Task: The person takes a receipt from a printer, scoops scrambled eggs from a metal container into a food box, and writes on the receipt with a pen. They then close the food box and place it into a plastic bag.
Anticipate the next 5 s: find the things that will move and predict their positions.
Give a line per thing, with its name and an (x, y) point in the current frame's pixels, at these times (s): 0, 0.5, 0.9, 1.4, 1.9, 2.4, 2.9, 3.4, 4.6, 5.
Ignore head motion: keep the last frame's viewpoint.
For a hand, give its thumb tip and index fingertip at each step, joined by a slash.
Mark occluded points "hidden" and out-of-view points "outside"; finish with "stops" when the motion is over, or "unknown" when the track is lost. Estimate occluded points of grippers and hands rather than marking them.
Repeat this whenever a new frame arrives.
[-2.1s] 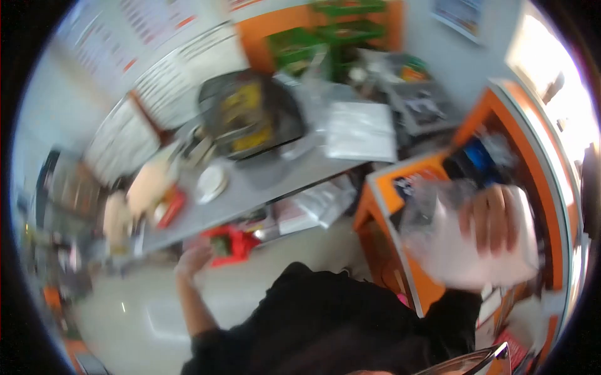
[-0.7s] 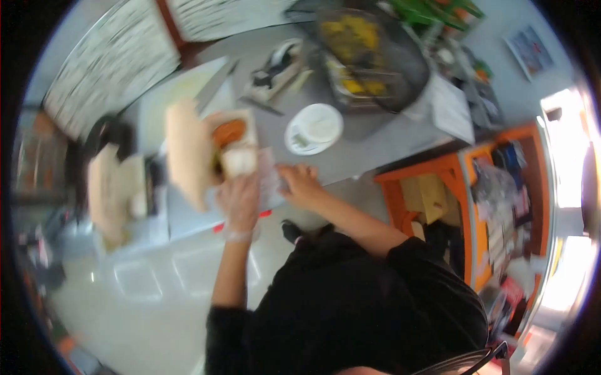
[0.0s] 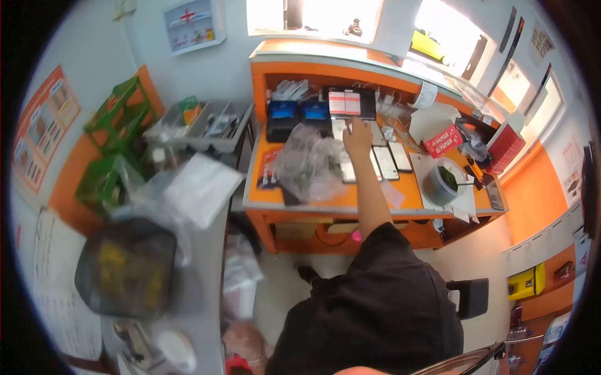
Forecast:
black mesh food cover: (127, 267) (127, 267) (127, 267) (127, 267) (130, 273) (68, 221) (63, 248) stops
black measuring scoop with metal handle: hidden hidden hidden hidden (130, 284) (130, 284) (130, 284) (126, 290) (108, 262) (107, 258)
left hand: (243, 326)/(242, 328) (247, 249)/(248, 246) (245, 242)/(244, 239) (220, 269)/(216, 262) (138, 318)/(138, 317) (105, 301)/(99, 304) (117, 294)/(101, 299) (120, 299)/(105, 303) (106, 288)/(99, 297) (106, 290)/(101, 302)
right hand: (345, 132)/(345, 126) (351, 120)/(356, 113) (353, 122)/(353, 114) (235, 127)/(230, 125) (173, 278)/(172, 284) (49, 212)/(49, 220) (107, 276)/(110, 273) (128, 284)/(127, 283) (114, 268)/(112, 261) (114, 270)/(114, 265)

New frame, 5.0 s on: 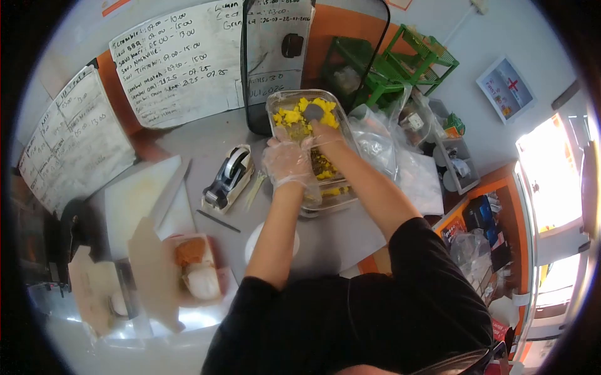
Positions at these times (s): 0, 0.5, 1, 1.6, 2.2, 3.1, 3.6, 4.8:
perforated metal tray of scrambled eggs: (304, 122) (305, 120) (305, 123) (307, 125) (307, 123) (309, 140) (313, 141) (316, 137)
black measuring scoop with metal handle: (314, 112) (299, 114) (316, 126) (316, 125) (318, 118) (311, 141) (313, 161) (338, 165)
left hand: (308, 142)/(278, 133) (307, 142)/(279, 133) (308, 143)/(280, 131) (310, 147)/(281, 134) (307, 146)/(282, 132) (303, 155)/(283, 133) (300, 178)/(302, 154) (333, 157)/(335, 145)
right hand: (314, 132)/(314, 127) (306, 133)/(307, 125) (319, 145)/(319, 136) (319, 139)/(321, 134) (321, 135)/(321, 134) (334, 161)/(329, 154) (331, 172)/(324, 170) (364, 167)/(356, 167)

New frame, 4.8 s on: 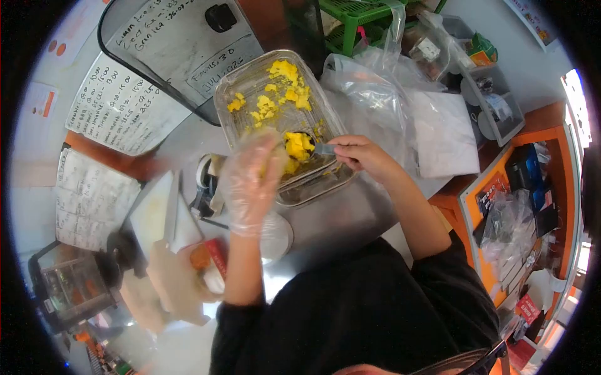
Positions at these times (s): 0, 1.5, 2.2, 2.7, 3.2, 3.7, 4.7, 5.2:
black measuring scoop with metal handle: (308, 147) (314, 125) (321, 123) (318, 129) (323, 130) (319, 119) (332, 125) (323, 132)
portion of scrambled eggs: (299, 145) (307, 125) (315, 123) (311, 130) (311, 124) (311, 118) (325, 125) (313, 134)
left hand: (275, 159)/(273, 144) (285, 146)/(279, 133) (288, 158)/(287, 147) (283, 140)/(280, 142) (320, 137)/(312, 119) (283, 157)/(284, 151) (281, 155)/(279, 152) (304, 143)/(310, 120)
right hand: (336, 150)/(328, 149) (340, 127)/(326, 129) (346, 126)/(333, 129) (341, 130)/(329, 133) (339, 133)/(326, 138) (346, 121)/(330, 124) (357, 127)/(343, 130) (341, 136)/(328, 140)

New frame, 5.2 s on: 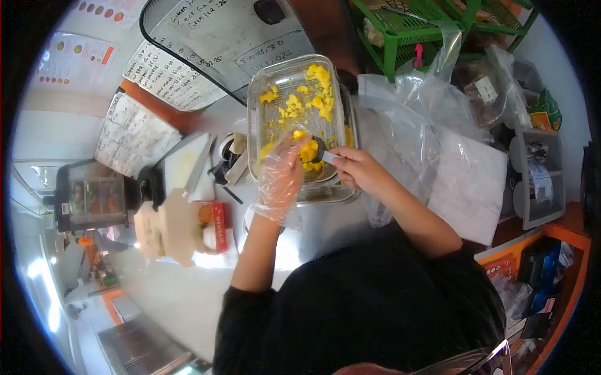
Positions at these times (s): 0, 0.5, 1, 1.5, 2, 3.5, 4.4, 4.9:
black measuring scoop with metal handle: (319, 151) (319, 150) (308, 156) (308, 154) (216, 219) (199, 232) (277, 163) (279, 165)
portion of scrambled eggs: (308, 150) (304, 152) (300, 153) (304, 145) (219, 210) (213, 246) stops
left hand: (296, 157)/(305, 137) (310, 159)/(306, 137) (277, 143)/(282, 135) (182, 211)/(182, 200) (213, 253)/(211, 251) (200, 275)/(195, 271) (264, 182)/(243, 149) (258, 188)/(237, 156)
right hand: (334, 160)/(324, 159) (328, 163)/(319, 159) (327, 166)/(316, 161) (326, 164)/(323, 156) (225, 224)/(230, 215) (215, 249)/(206, 241) (290, 176)/(290, 171) (298, 168)/(300, 167)

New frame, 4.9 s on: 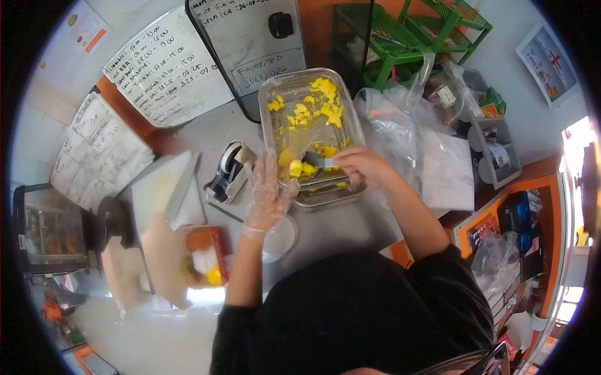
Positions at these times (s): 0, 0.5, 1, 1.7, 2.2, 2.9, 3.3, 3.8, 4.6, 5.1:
black measuring scoop with metal handle: (312, 161) (363, 144) (368, 154) (355, 158) (364, 151) (366, 153) (353, 156) (349, 155) (351, 155) (339, 160)
portion of scrambled eggs: hidden (358, 146) (363, 155) (350, 158) (359, 151) (362, 153) (349, 161) (346, 154) (349, 156) (336, 160)
left hand: (293, 187)/(273, 151) (307, 170)/(312, 162) (332, 152)/(333, 151) (350, 158)/(350, 152) (313, 171)/(313, 162) (322, 167)/(315, 165) (356, 150)/(353, 147) (302, 166)/(297, 165) (314, 157)/(305, 152) (311, 142)/(314, 136)
right hand: (336, 161)/(332, 162) (390, 157)/(382, 154) (391, 169)/(382, 167) (377, 169)/(367, 168) (390, 166)/(379, 163) (392, 167)/(380, 164) (377, 169)/(366, 167) (370, 167)/(360, 166) (370, 168)/(358, 166) (359, 170)/(348, 169)

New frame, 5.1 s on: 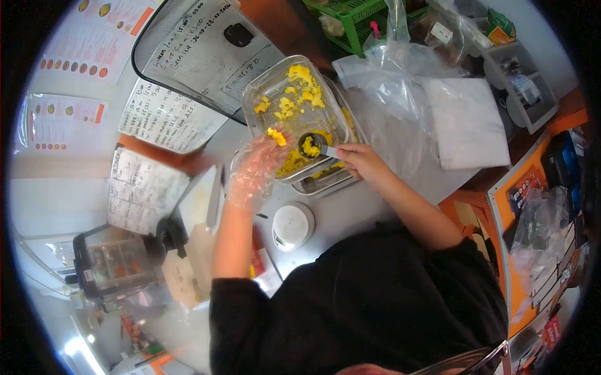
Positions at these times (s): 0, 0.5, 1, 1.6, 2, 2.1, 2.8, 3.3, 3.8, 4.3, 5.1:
black measuring scoop with metal handle: (314, 146) (319, 138) (316, 143) (330, 132) (344, 124) (347, 122) (341, 128) (347, 130) (348, 124) (343, 126) (338, 137)
portion of scrambled eggs: (311, 147) (317, 139) (314, 144) (328, 131) (343, 123) (346, 122) (339, 128) (346, 129) (346, 123) (342, 125) (337, 136)
left hand: (271, 142)/(281, 131) (296, 156)/(294, 148) (288, 143)/(288, 134) (306, 140)/(301, 121) (301, 110)/(291, 94) (304, 108)/(295, 93) (316, 103)/(313, 89) (312, 86)/(298, 71) (307, 76)/(291, 65) (311, 81)/(303, 70) (306, 126)/(307, 113)
right hand: (336, 151)/(329, 152) (344, 142)/(337, 144) (338, 148)/(332, 150) (360, 139)/(352, 138) (375, 133)/(366, 131) (378, 131)/(368, 129) (372, 137)/(362, 135) (377, 140)/(368, 139) (377, 133)/(368, 134) (374, 134)/(363, 135) (369, 143)/(359, 143)

